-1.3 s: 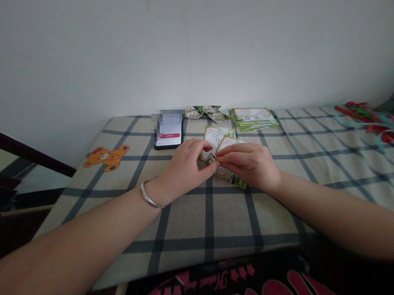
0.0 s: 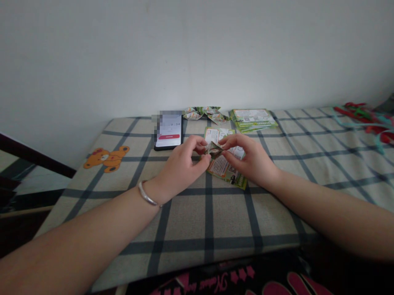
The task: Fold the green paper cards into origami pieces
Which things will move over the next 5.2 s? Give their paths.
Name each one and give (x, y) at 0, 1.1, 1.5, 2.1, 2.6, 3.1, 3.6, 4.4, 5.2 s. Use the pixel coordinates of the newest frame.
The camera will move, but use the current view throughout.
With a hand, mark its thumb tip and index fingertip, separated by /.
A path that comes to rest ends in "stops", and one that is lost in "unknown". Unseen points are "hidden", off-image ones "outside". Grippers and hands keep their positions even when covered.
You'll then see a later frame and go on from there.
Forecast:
small folded green origami piece: (214, 150) (214, 150) (216, 153) (215, 157) (216, 158) (216, 159) (214, 160) (218, 160) (215, 156)
left hand: (207, 156)/(207, 147) (201, 150)/(205, 146) (209, 157)/(209, 149) (211, 164)/(214, 155) (212, 166)/(215, 157) (212, 165)/(214, 159) (205, 159)/(209, 155) (204, 160)/(220, 152) (208, 159)/(204, 159)
right hand: (224, 153)/(225, 151) (231, 143)/(230, 140) (228, 156)/(221, 153) (224, 162)/(221, 161) (223, 164)/(221, 164) (224, 162)/(222, 163) (222, 164)/(224, 160) (225, 160)/(224, 158) (225, 155)/(228, 157)

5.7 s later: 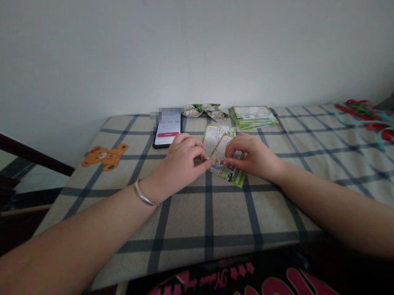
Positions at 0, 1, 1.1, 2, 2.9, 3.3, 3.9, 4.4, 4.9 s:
left hand: (214, 162)/(204, 161) (213, 165)/(202, 163) (213, 165)/(202, 163) (210, 164)/(206, 156) (202, 173)/(209, 172) unknown
right hand: (222, 162)/(231, 162) (221, 161)/(229, 161) (221, 161)/(226, 160) (225, 171)/(220, 172) (229, 171)/(224, 174) (233, 168)/(225, 174) (235, 161)/(227, 165) (233, 161)/(226, 164) (230, 155)/(227, 152)

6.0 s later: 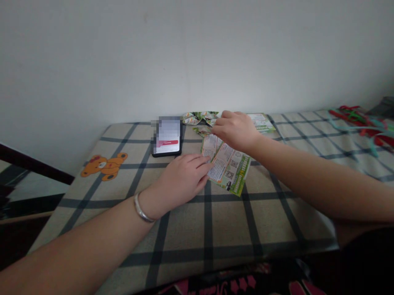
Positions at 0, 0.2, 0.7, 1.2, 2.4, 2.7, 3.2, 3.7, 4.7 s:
green printed paper card: (229, 167) (229, 167) (229, 167) (228, 169) (223, 171) (223, 171) (222, 170) (221, 170) (219, 176)
left hand: (207, 175)/(213, 167) (209, 177)/(213, 168) (211, 180)/(215, 164) (211, 179)/(209, 170) (216, 186)/(215, 162) (217, 185)/(212, 164) (216, 182)/(213, 164) (216, 180)/(213, 166) (211, 173)/(213, 160)
right hand: (216, 131)/(217, 135) (211, 124)/(213, 129) (212, 122)/(209, 123) (231, 170)/(224, 148) (227, 198)/(222, 155) (227, 198)/(220, 156) (229, 188)/(217, 163) (231, 188)/(220, 173) (235, 193)/(230, 195)

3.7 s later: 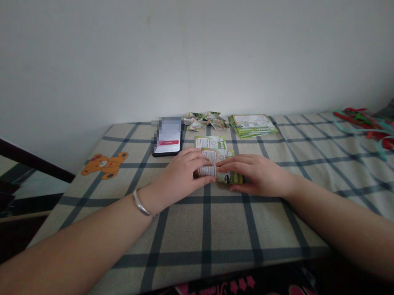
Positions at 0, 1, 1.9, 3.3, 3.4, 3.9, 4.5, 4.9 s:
green printed paper card: (220, 170) (218, 176) (219, 180) (221, 172) stops
left hand: (215, 180)/(213, 166) (210, 173)/(212, 160) (208, 169)/(210, 160) (207, 174)/(208, 160) (207, 174)/(207, 160) (206, 174)/(205, 162) (207, 172)/(208, 159) (207, 174)/(207, 162)
right hand: (230, 189)/(219, 173) (234, 194)/(229, 196) (228, 186)/(235, 185) (227, 164)/(237, 165) (228, 164)/(233, 160) (225, 168)/(230, 156) stops

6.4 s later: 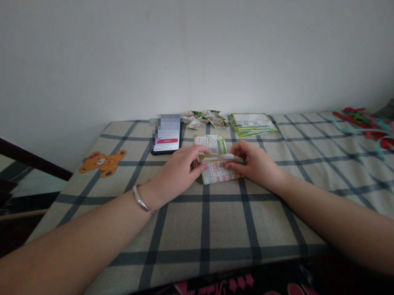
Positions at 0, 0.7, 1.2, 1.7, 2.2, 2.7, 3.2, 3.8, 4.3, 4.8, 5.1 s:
left hand: (204, 165)/(209, 155) (204, 161)/(206, 156) (204, 161)/(207, 156) (204, 160)/(206, 155) (203, 160)/(203, 154) (203, 160)/(203, 156) (201, 160)/(203, 161) (202, 161)/(203, 160) (201, 161)/(204, 158) (205, 166)/(204, 167) (208, 171)/(203, 169)
right hand: (226, 165)/(233, 158) (229, 162)/(232, 155) (228, 159)/(233, 155) (228, 158)/(235, 155) (230, 157)/(232, 154) (230, 157)/(233, 156) (229, 160)/(232, 160) (228, 160)/(231, 160) (226, 163)/(222, 166) (224, 172)/(221, 167) (223, 175)/(221, 167)

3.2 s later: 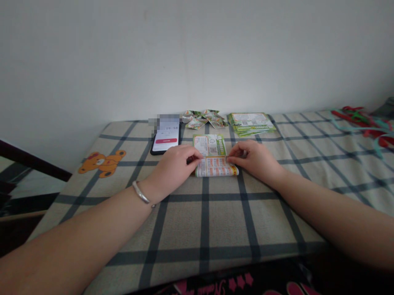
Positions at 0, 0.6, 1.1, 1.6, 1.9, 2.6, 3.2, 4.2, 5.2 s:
left hand: (200, 160)/(202, 161) (201, 160)/(202, 159) (200, 161)/(203, 158) (204, 165)/(203, 166) (207, 170)/(202, 168) (209, 175)/(203, 167) (208, 180)/(219, 183) (203, 184)/(215, 185) (207, 178)/(215, 175)
right hand: (228, 159)/(231, 159) (227, 159)/(230, 159) (225, 162)/(221, 165) (223, 171)/(220, 166) (222, 174)/(220, 166) (221, 175)/(221, 166) (221, 175)/(222, 165) (222, 182)/(219, 185) (222, 175)/(222, 176)

